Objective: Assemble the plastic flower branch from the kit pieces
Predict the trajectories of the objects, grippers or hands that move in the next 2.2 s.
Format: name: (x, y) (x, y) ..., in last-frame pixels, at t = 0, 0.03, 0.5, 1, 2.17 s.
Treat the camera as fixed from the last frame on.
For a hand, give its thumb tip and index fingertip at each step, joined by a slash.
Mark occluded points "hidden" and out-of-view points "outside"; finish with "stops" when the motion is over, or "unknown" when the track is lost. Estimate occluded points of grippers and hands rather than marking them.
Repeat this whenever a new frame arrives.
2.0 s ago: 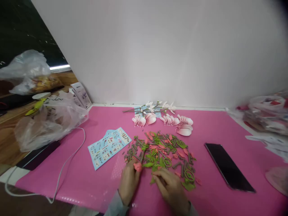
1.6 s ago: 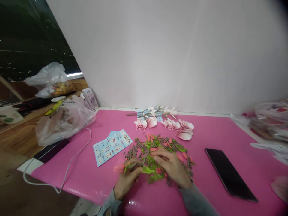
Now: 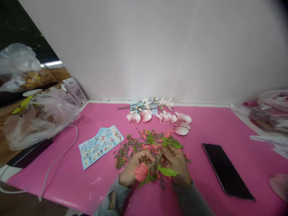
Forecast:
plastic branch with coral flowers and green leaves: (157, 162) (157, 162) (130, 158) (112, 140) (113, 138)
left hand: (153, 164)/(153, 163) (152, 164)/(153, 163) (130, 154)/(133, 153) (114, 143)/(115, 139) (117, 137)/(117, 137)
right hand: (162, 148)/(158, 147) (162, 148)/(158, 148) (174, 144)/(170, 144) (187, 144)/(187, 146) (178, 149)/(177, 152)

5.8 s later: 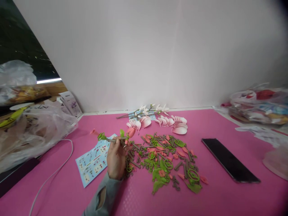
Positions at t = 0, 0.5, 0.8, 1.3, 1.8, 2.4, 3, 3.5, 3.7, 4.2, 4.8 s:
plastic branch with coral flowers and green leaves: (116, 139) (108, 137) (94, 140) (94, 141) (98, 140) (98, 140) (103, 139) (113, 139) (113, 139) (109, 139) (108, 142)
pile of green, brown and coral kit pieces: (163, 159) (163, 159) (163, 159) (163, 156) (167, 154) (165, 152) (162, 150) (161, 156) (160, 158) (157, 156) (157, 156)
left hand: (120, 138)/(121, 139) (113, 136)/(114, 137) (97, 136)/(100, 136) (96, 136)/(98, 137) (100, 136)/(102, 138) (101, 136)/(102, 138) (105, 136)/(107, 139) (113, 137)/(115, 138) (115, 137)/(116, 138) (112, 138)/(112, 138) (112, 138)/(112, 140)

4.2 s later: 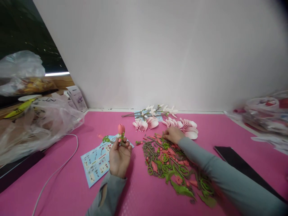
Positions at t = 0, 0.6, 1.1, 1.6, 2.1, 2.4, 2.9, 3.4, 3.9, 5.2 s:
plastic branch with coral flowers and green leaves: (117, 140) (116, 142) (118, 142) (124, 145) (133, 154) (140, 159) (132, 155) (119, 149) (133, 155) (151, 168)
left hand: (119, 139)/(121, 138) (119, 139)/(121, 141) (120, 141)/(122, 144) (126, 139)/(128, 144) (136, 139)/(137, 152) (149, 147)/(149, 151) (138, 141)/(137, 147) (123, 137)/(122, 140) (140, 142)/(140, 147) (163, 163)/(162, 169)
right hand: (164, 136)/(165, 134) (165, 134)/(166, 132) (164, 135)/(165, 133) (169, 135)/(170, 133) (163, 130)/(163, 131) (156, 148)/(153, 147) (147, 140)/(146, 144) (135, 140)/(136, 137) (149, 142)/(152, 148) (170, 171)/(168, 174)

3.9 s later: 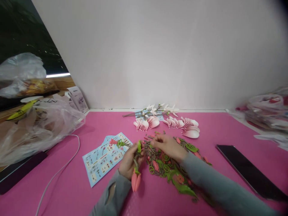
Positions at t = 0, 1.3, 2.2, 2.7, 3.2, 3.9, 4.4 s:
plastic branch with coral flowers and green leaves: (134, 155) (152, 168) (152, 168) (152, 170) (152, 172) (153, 170) (152, 170)
left hand: (141, 142)/(141, 146) (165, 162)/(163, 168) (167, 165)/(165, 165) (169, 166)/(165, 165) (169, 169)/(164, 167) (167, 165)/(164, 166) (167, 165)/(164, 165)
right hand: (149, 142)/(153, 147) (171, 170)/(170, 173) (172, 168)/(170, 172) (171, 166)/(171, 171) (172, 168)/(172, 178) (170, 166)/(170, 171) (171, 165)/(171, 170)

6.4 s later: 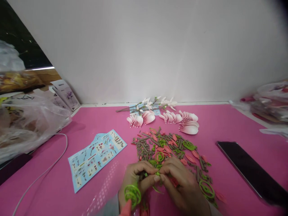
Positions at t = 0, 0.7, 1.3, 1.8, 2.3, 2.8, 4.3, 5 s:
plastic branch with coral flowers and green leaves: (142, 182) (138, 179) (130, 166) (132, 165) (135, 172) (139, 178) (141, 181) (143, 173)
right hand: (163, 172)/(162, 182) (163, 171)/(163, 180) (181, 145)/(180, 149) (162, 129)/(163, 127) (158, 146)/(157, 147) (163, 171)/(162, 174) (163, 176)/(162, 181) (165, 164)/(163, 169)

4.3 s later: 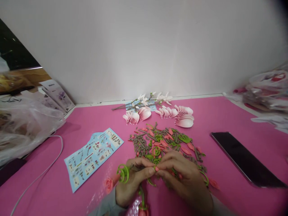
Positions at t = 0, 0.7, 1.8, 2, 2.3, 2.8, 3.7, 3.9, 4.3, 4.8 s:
plastic branch with coral flowers and green leaves: (138, 175) (140, 168) (149, 185) (153, 179) (159, 177) (134, 154) (120, 143) (127, 142) (139, 145) (142, 146)
tiny coral bud piece: (157, 169) (159, 160) hidden hidden hidden hidden hidden hidden hidden hidden
left hand: (157, 167)/(154, 171) (146, 151)/(155, 166) (177, 204)/(177, 210) (168, 198)/(177, 200) (157, 176)/(169, 184) (133, 153)/(134, 149) (129, 144)/(129, 141) (137, 147)/(136, 144) (144, 152)/(145, 149) (143, 151)/(147, 147)
right hand: (159, 170)/(158, 174) (161, 158)/(160, 163) (150, 184)/(153, 185) (154, 172)/(158, 177) (159, 159)/(162, 165) (178, 143)/(173, 139) (164, 159)/(164, 159) (154, 172)/(151, 176) (148, 169)/(147, 172) (155, 161)/(154, 164)

